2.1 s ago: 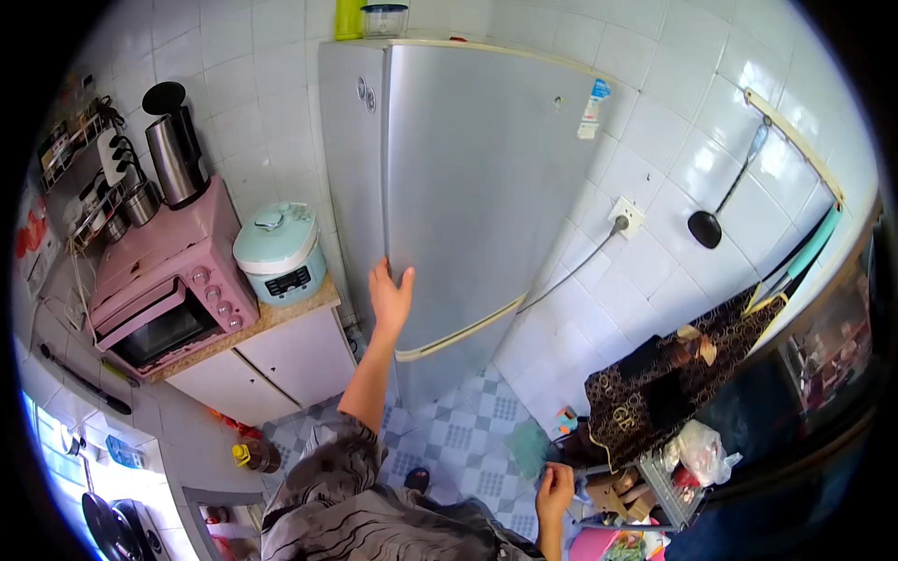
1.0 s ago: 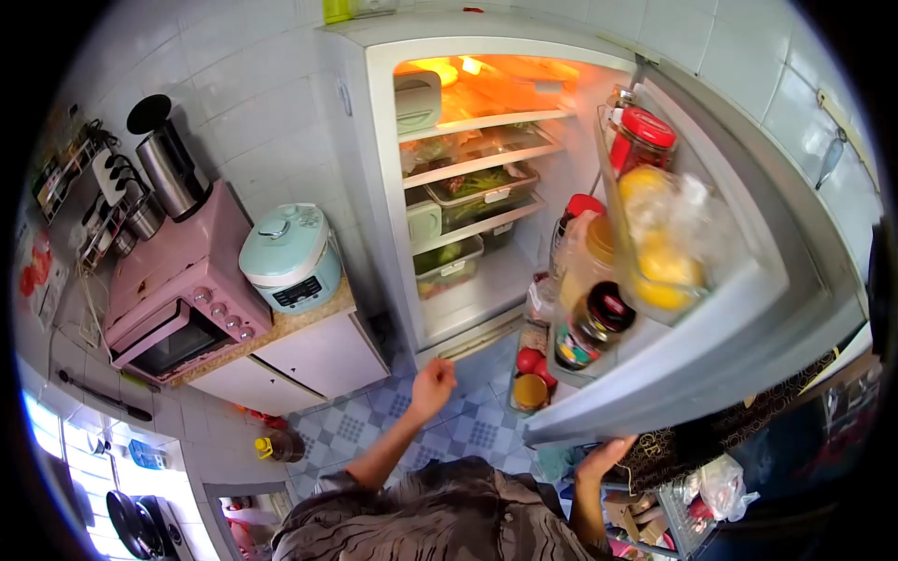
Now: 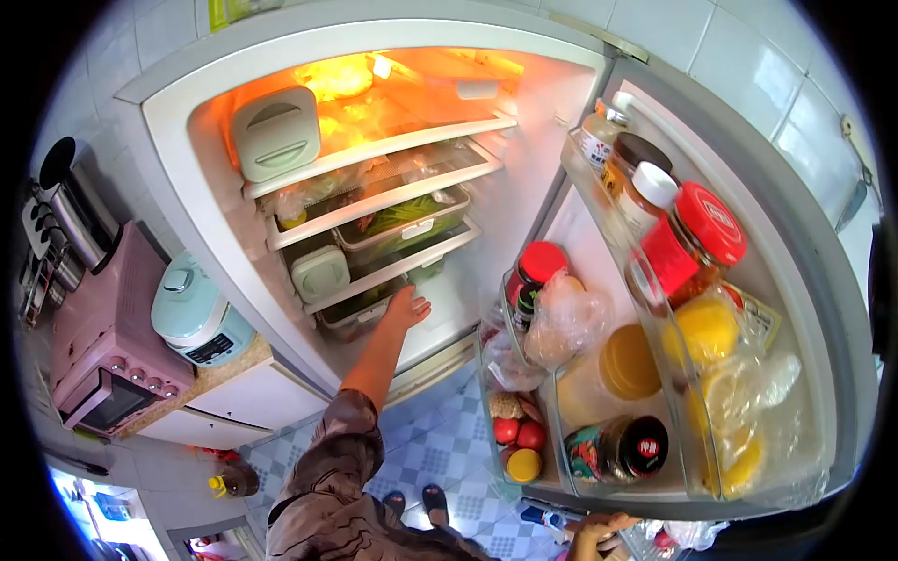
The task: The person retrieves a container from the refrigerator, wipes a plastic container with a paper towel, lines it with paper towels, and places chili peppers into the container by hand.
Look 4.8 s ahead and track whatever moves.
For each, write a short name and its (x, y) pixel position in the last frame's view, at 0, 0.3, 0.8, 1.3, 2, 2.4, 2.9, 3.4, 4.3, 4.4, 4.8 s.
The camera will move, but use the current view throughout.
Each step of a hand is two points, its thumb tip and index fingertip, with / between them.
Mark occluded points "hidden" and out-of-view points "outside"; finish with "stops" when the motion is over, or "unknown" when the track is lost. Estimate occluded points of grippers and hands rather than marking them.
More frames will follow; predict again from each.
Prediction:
clear plastic container: (427, 269) (427, 269) (427, 269) (427, 269) (426, 270) (429, 272) (426, 273) (428, 285) (444, 290) stops
clear lid with white clips: hidden hidden hidden hidden (424, 262) (428, 264) (425, 265) (426, 281) (445, 284) stops
bunch of dark green chili peppers: hidden hidden hidden hidden (411, 262) (417, 265) (416, 265) (421, 282) stops
left hand: (411, 281)/(414, 295) (395, 288)/(400, 297) (353, 304)/(352, 313) (424, 264)/(424, 270) (421, 265)/(426, 276) (427, 271)/(431, 279) (429, 273)/(432, 280) (444, 297)/(448, 303) (375, 323)/(387, 338) (378, 322)/(387, 332) (379, 307)/(386, 302)
right hand: (620, 519)/(648, 501) (635, 509)/(659, 491) (644, 513)/(663, 488) (642, 490)/(664, 474) (626, 477)/(649, 473) (630, 471)/(651, 470) (633, 468)/(655, 475) (444, 319)/(449, 304) (417, 273)/(426, 270) (408, 285)/(416, 279) (346, 279)/(349, 269)

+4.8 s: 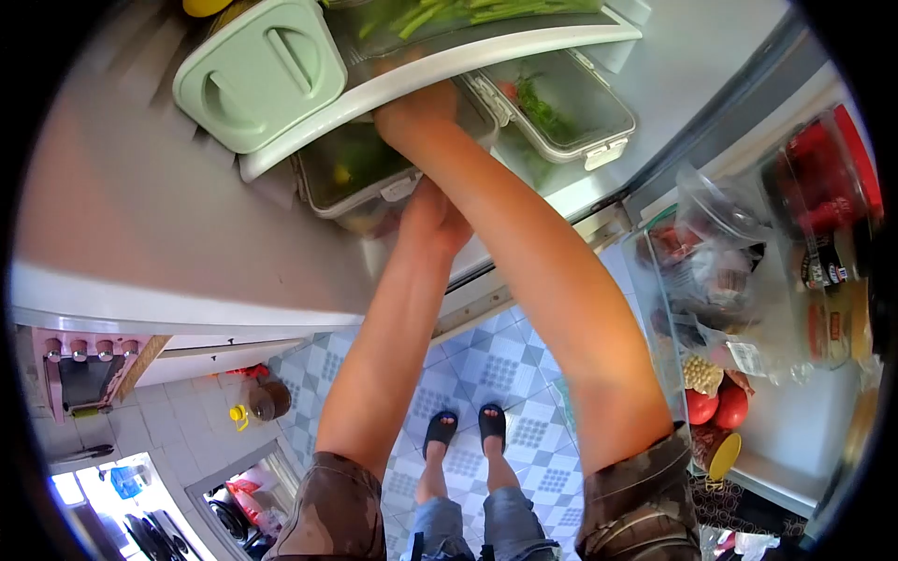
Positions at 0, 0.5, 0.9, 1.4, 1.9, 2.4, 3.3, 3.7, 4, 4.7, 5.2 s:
silver upper refrigerator door: (821, 302) (821, 302) (821, 302) (821, 302) (821, 302) (816, 309) (715, 327) stops
large lidded container of mixed vegetables: (372, 168) (367, 160) (382, 151) (398, 152) (398, 152) (398, 152) hidden hidden hidden hidden hidden
clear plastic container: (550, 123) (550, 123) (568, 111) (589, 226) (542, 400) (542, 519) outside outside outside outside outside
clear lid with white clips: (554, 105) (554, 105) (572, 98) (596, 219) (547, 402) (547, 524) outside outside outside outside outside
red-yellow apple: (507, 90) (511, 92) (514, 93) (545, 187) (528, 349) (543, 493) outside outside (588, 560) outside outside
bunch of dark green chili peppers: (543, 112) (543, 112) (553, 113) (579, 238) (559, 400) (549, 518) outside outside outside outside outside
clear bag of light green chili peppers: hidden hidden hidden hidden hidden hidden (646, 557) (646, 557) (646, 557) (648, 547) (591, 557)
left hand: (445, 151)/(462, 142) (437, 136)/(458, 131) (433, 126)/(440, 153) (547, 228)/(528, 232) (486, 424)/(490, 406) (506, 534)/(510, 516) outside outside outside outside outside
right hand: (369, 97)/(377, 79) (452, 111)/(474, 79) (592, 131)/(595, 144) (587, 302)/(593, 296) (725, 508)/(736, 492) unknown

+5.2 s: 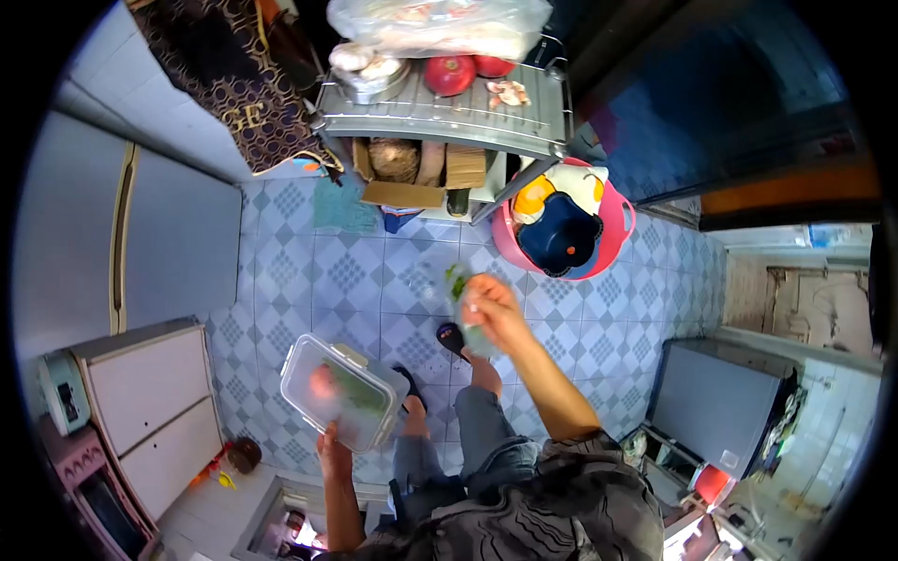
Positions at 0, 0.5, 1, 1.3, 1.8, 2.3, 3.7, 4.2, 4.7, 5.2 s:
clear plastic container: (348, 394) (356, 427) (392, 424) (382, 435) (380, 416) (383, 409) (377, 399) stops
clear lid with white clips: (340, 394) (345, 433) (384, 430) (377, 438) (380, 416) (383, 409) (392, 366) (390, 293) (378, 263) (380, 259)
red-yellow apple: (323, 381) (340, 408) (357, 431) (365, 443) (361, 421) (367, 418) stops
bunch of dark green chili peppers: (359, 391) hidden hidden hidden (378, 415) (377, 405) stops
clear bag of light green chili peppers: (460, 292) (338, 346) stops
small dark blue plastic stool: (560, 234) (560, 234) (593, 242) (607, 355) (521, 375) (451, 367) (484, 338) stops
left hand: (331, 427)/(335, 413) (356, 456)/(361, 442) (389, 452)/(393, 442) (380, 463)/(383, 451) (384, 433)/(384, 431) (388, 419)/(389, 418) (403, 378)/(407, 383) (432, 428)/(436, 425) (454, 448)/(457, 443) (434, 418)/(438, 418)
right hand: (472, 296)/(469, 291) (423, 333)/(432, 314) (581, 281)/(584, 281) (601, 351)/(602, 344) (455, 342)/(456, 340) (400, 373)/(401, 372) (390, 370)/(387, 368) (400, 294)/(393, 290) (400, 271)/(397, 266) (353, 371)/(350, 371)

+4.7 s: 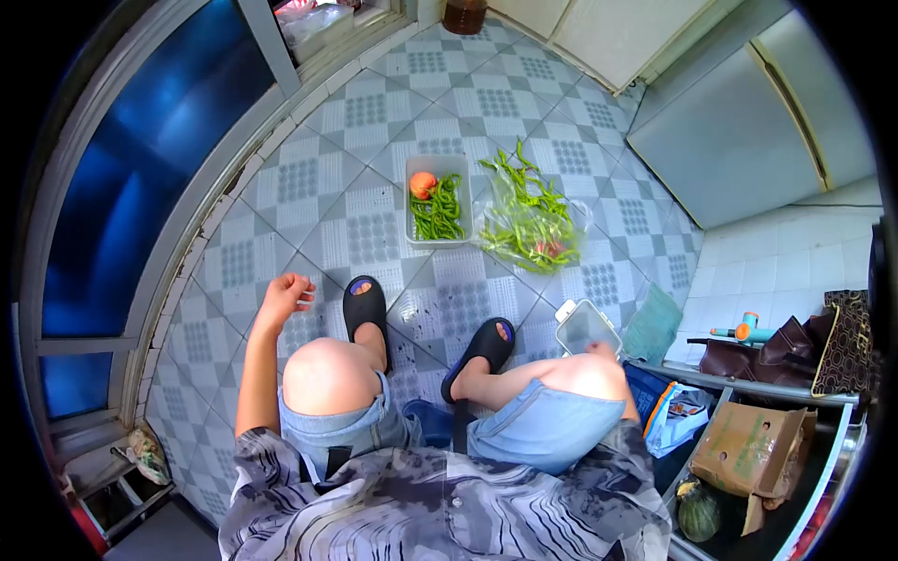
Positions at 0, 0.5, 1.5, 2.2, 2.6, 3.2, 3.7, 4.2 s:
red-yellow apple: (422, 185) (422, 185) (477, 175) (816, 414) hidden hidden hidden hidden
left hand: (305, 278)/(310, 287) (375, 279)/(369, 284) (409, 246)/(394, 233) (623, 338)/(625, 316) (543, 327)/(541, 299) (545, 329)/(547, 297) (550, 336)/(554, 305) (482, 362)/(482, 333)
right hand: (585, 361)/(588, 358) (553, 222)/(553, 217) (469, 196)/(486, 150) (821, 452)/(823, 386) unknown

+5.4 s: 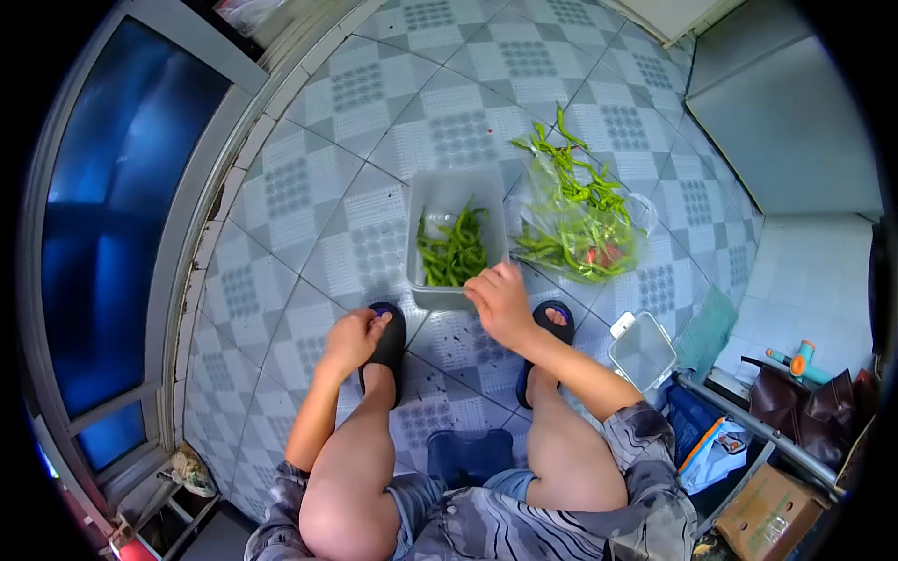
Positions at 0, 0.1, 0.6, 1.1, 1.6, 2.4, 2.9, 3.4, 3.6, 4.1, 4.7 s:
clear plastic container: (456, 236) (450, 261) (448, 271) (457, 211) (349, 204) (364, 241) stops
bunch of dark green chili peppers: (452, 250) (445, 267) (436, 276) (472, 240) stops
left hand: (381, 324)/(373, 320) (370, 322)/(363, 317) (364, 323)/(358, 320) (364, 326)/(356, 324) (374, 339)/(366, 334) (354, 351)/(344, 339) outside outside/(230, 560) (255, 507)/(251, 503) (254, 505)/(257, 500) outside
right hand: (471, 294)/(472, 290) (473, 301)/(476, 299) (522, 268)/(508, 278) (530, 238)/(500, 231) (383, 207)/(398, 222) (399, 310)/(384, 285) (383, 484)/(373, 451) outside (308, 540)/(288, 527) (238, 558)/(231, 549) outside

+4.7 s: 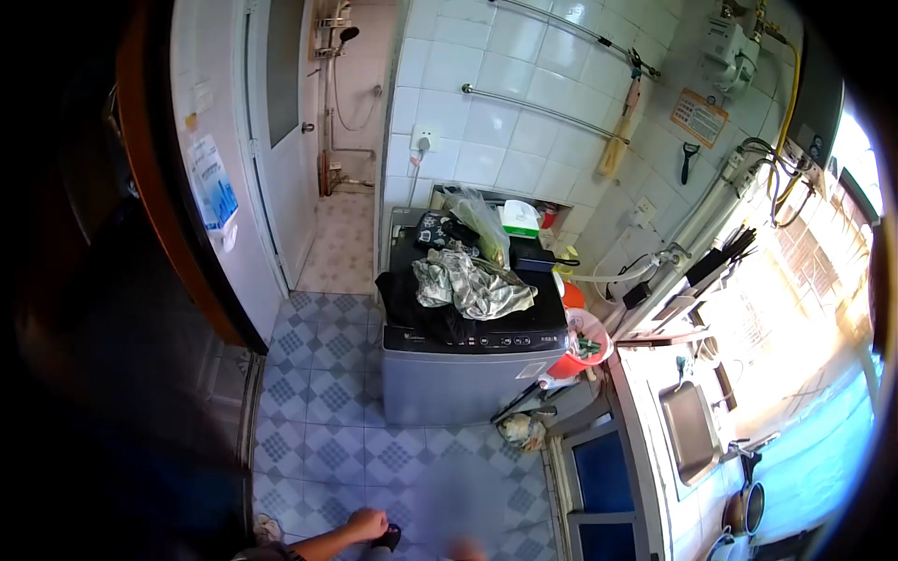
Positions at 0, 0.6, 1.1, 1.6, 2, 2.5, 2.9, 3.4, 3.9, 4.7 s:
white paper towels: (519, 213) (519, 213) (521, 204) (532, 210) (556, 163) (611, 357) outside outside hidden outside
left hand: (387, 525)/(383, 524) (474, 311)/(476, 299) (527, 228)/(528, 213) (517, 244)/(520, 227) (521, 236)/(526, 221) (604, 319)/(612, 338) (596, 552)/(594, 558) outside outside outside
right hand: (450, 536)/(452, 529) (539, 202)/(548, 193) (528, 199)/(526, 197) (532, 205)/(531, 204) (566, 177)/(568, 165) (629, 365)/(625, 366) outside outside unknown

